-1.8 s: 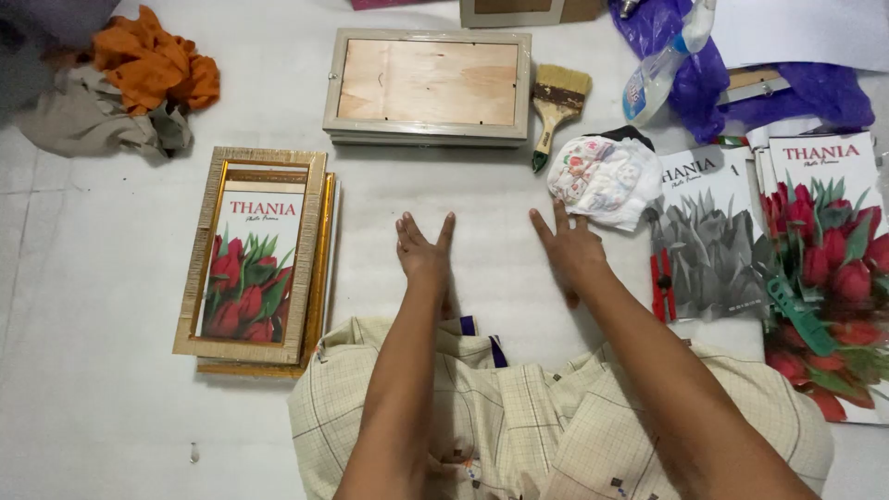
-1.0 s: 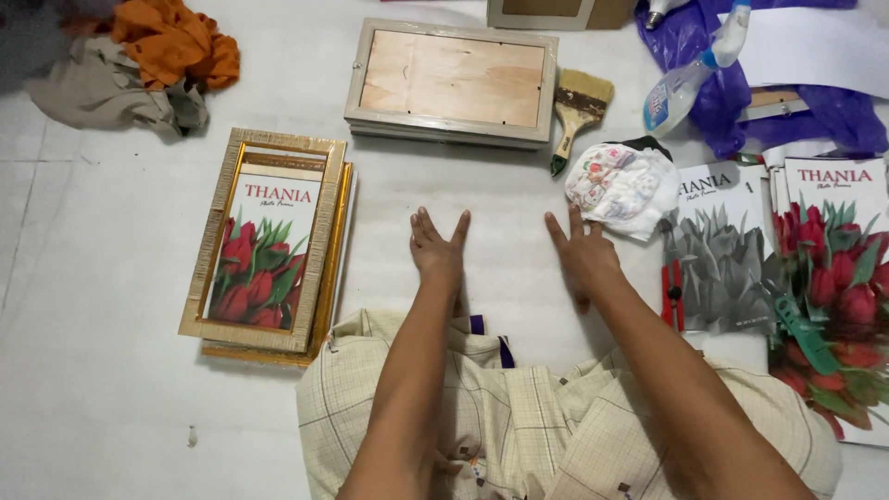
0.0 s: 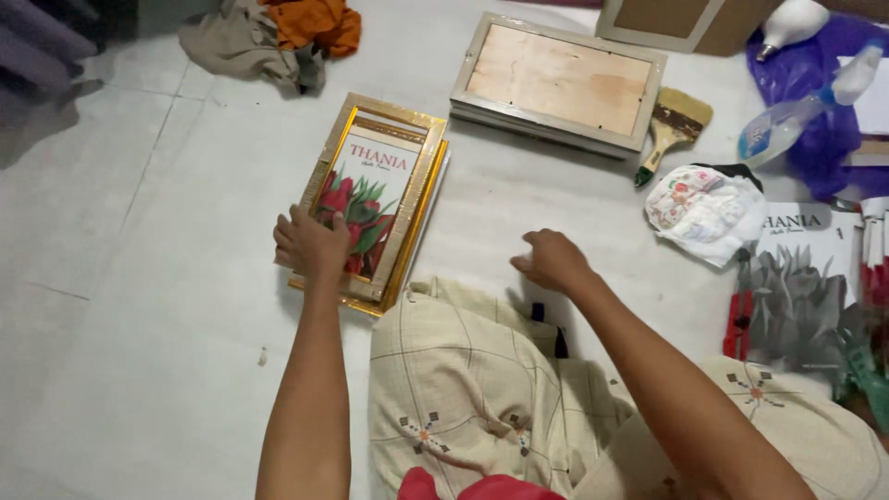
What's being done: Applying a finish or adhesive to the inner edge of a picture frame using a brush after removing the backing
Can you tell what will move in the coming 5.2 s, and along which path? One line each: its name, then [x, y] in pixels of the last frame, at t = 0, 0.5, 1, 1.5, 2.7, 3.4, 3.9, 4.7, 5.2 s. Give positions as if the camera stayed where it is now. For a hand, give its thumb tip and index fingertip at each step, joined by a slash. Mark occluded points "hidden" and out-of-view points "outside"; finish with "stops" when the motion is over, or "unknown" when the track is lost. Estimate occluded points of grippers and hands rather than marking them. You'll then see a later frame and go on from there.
beige-gold picture frame: [364, 194] [375, 190] [379, 190] [370, 177] [380, 200] [375, 195] [380, 189] [585, 173] [668, 193]
red tulip insert card: [363, 203] [363, 203] [363, 203] [363, 203] [363, 203] [372, 202] [377, 196] [582, 185] [674, 209]
left hand: [337, 216]/[297, 211] [330, 228]/[302, 236] [319, 216]/[309, 247] [306, 219]/[311, 249] [327, 233]/[310, 250] [337, 233]/[325, 246] [342, 227]/[329, 241] [533, 233]/[517, 244] [541, 225]/[547, 247]
right hand: [518, 262]/[528, 240] [416, 272]/[431, 263] [412, 271]/[424, 265] [413, 261]/[422, 259] [412, 272]/[417, 270] [405, 264]/[413, 262] [407, 230]/[411, 237] [603, 230]/[613, 227] [699, 262]/[700, 240]

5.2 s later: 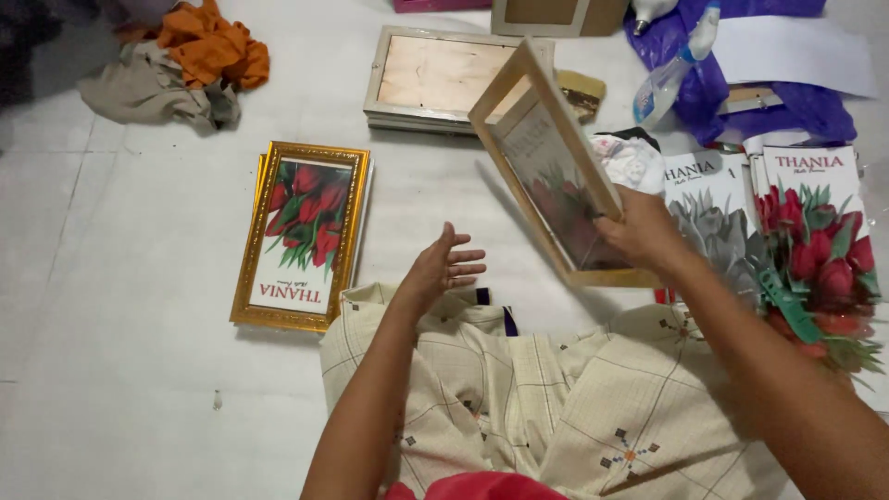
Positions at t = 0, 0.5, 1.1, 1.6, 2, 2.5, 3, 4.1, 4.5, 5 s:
beige-gold picture frame: [558, 169] [526, 235] [523, 230] [525, 214] [522, 226] stops
wooden backing board: hidden [540, 228] [531, 227] [531, 210] [529, 223] [526, 224] [525, 229] [504, 135] [487, 85] [487, 82]
red tulip insert card: [558, 183] hidden hidden hidden hidden hidden hidden [531, 227] stops
left hand: [447, 219]/[467, 239] [389, 210]/[414, 220] [420, 236]/[420, 229] [423, 237]/[421, 230] [425, 259]/[420, 254] [447, 255]/[436, 240] [446, 241]/[437, 248] [410, 169]/[405, 164] [409, 130]/[403, 123] [444, 199]/[411, 178]
right hand: [598, 228]/[597, 208] [554, 259]/[549, 238] [542, 270]/[535, 248] [550, 254]/[540, 234] [548, 290]/[542, 246] [586, 246]/[608, 237] [586, 238]/[614, 231] [591, 188]/[600, 180] [574, 200]/[581, 185] [561, 221]/[574, 193]

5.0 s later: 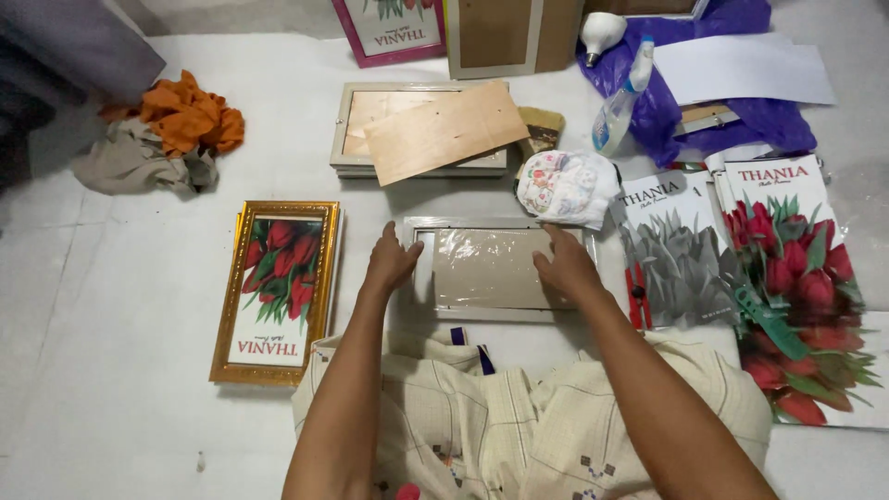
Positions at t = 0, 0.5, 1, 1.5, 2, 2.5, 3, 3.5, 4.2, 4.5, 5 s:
red tulip insert card: [503, 268] [503, 268] [513, 261] [511, 272] [513, 275] [511, 275] [514, 275] [526, 262] [614, 223] [702, 220] [679, 274]
left hand: [421, 244]/[390, 225] [430, 241]/[408, 215] [453, 268]/[437, 250] [452, 270]/[429, 253] [439, 266]/[426, 258] [434, 265]/[428, 263] [446, 258]/[441, 258] [462, 236]/[466, 236] [487, 248]/[500, 235] [409, 213]/[411, 208] [426, 261]/[407, 257]
right hand: [535, 257]/[546, 228] [540, 240]/[547, 219] [578, 264]/[595, 256] [560, 271]/[585, 245] [583, 273]/[592, 264] [587, 273]/[597, 271] [579, 267]/[595, 268] [491, 302]/[489, 218] [627, 236]/[634, 179] [748, 228]/[763, 235] [545, 272]/[561, 254]

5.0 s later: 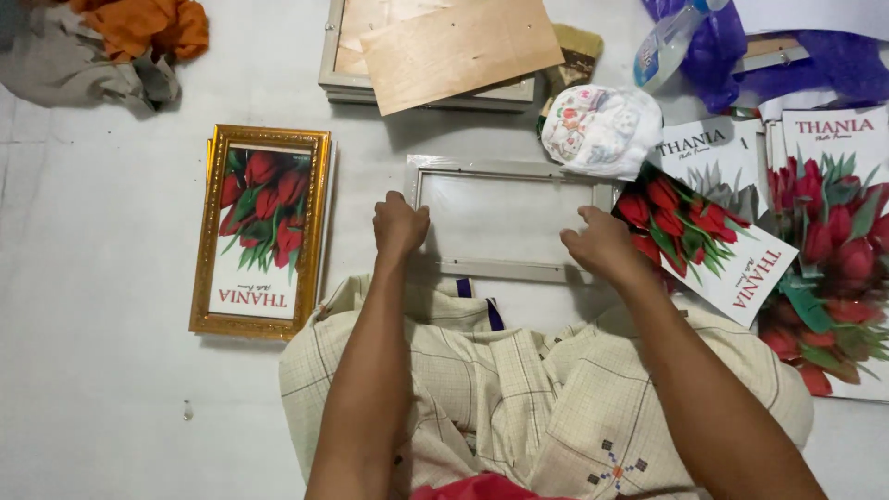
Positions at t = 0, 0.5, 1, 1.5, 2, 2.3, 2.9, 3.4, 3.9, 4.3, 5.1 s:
clear glass pane: [507, 219] [507, 219] [507, 219] [507, 219] [501, 220] [514, 217] [702, 125] [715, 114] [711, 125] [515, 214] [506, 219]
left hand: [426, 212]/[403, 205] [435, 219]/[422, 214] [437, 214]/[419, 218] [431, 212]/[417, 210] [475, 218]/[466, 186] [454, 193]/[437, 160] [525, 203]/[527, 189] [537, 174]/[541, 168] [475, 151]/[465, 142] [425, 194]/[417, 198] [423, 211]/[414, 215]
right hand: [566, 233]/[582, 211] [577, 242]/[599, 225] [585, 234]/[600, 217] [584, 230]/[597, 219] [578, 214]/[585, 221] [596, 203]/[597, 204] [740, 172]/[744, 164] [737, 164]/[741, 157] [721, 169]/[729, 158] [603, 209]/[601, 203] [591, 221]/[599, 211]

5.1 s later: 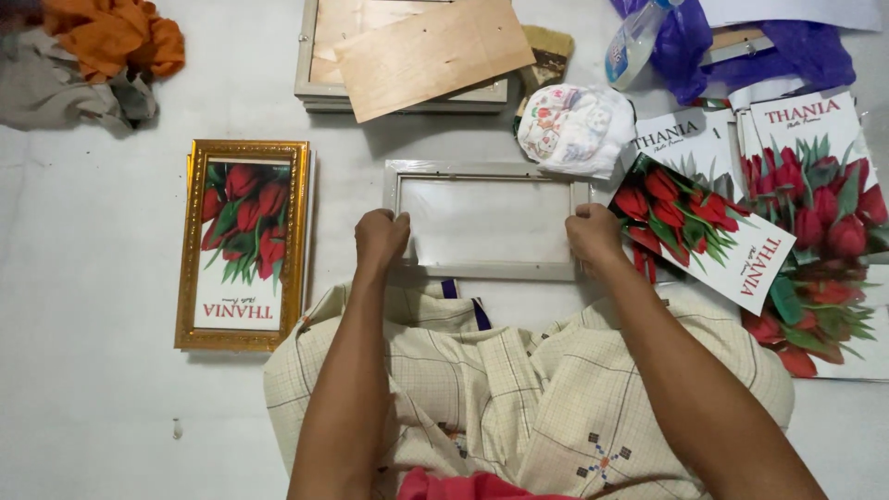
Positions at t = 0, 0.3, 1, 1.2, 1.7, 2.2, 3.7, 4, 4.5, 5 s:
left hand: [404, 219]/[396, 224] [400, 221]/[394, 219] [394, 223]/[387, 204] [399, 223]/[388, 206] [398, 252]/[383, 228] [409, 251]/[382, 229] [410, 251]/[379, 228] [414, 256]/[382, 232] [400, 241]/[382, 228] [403, 208]/[361, 195]
right hand: [573, 220]/[581, 209] [568, 223]/[575, 210] [565, 212]/[575, 204] [565, 217]/[574, 205] [551, 267]/[585, 226] [557, 262]/[581, 228] [563, 255]/[566, 204] [565, 255]/[568, 205] [566, 253]/[569, 204] [708, 251]/[765, 251]

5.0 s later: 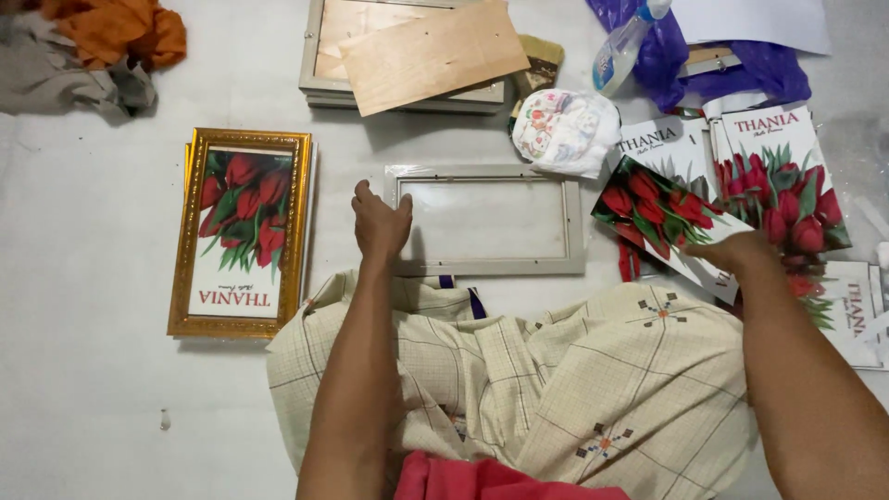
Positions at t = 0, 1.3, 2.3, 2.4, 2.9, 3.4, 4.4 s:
red tulip insert card: [676, 226] [626, 73] [724, 193] stops
clear plastic film: hidden [591, 127] [584, 131] [584, 131] [614, 186] [631, 181] [623, 184]
left hand: [407, 198]/[365, 185] [467, 181]/[467, 170] [444, 196]/[423, 183] stops
right hand: [683, 251]/[732, 252] [639, 120]/[647, 106] [622, 201]/[621, 170] [551, 222]/[551, 193] [567, 198]/[587, 187] [587, 192]/[603, 198] [592, 160]/[595, 141]

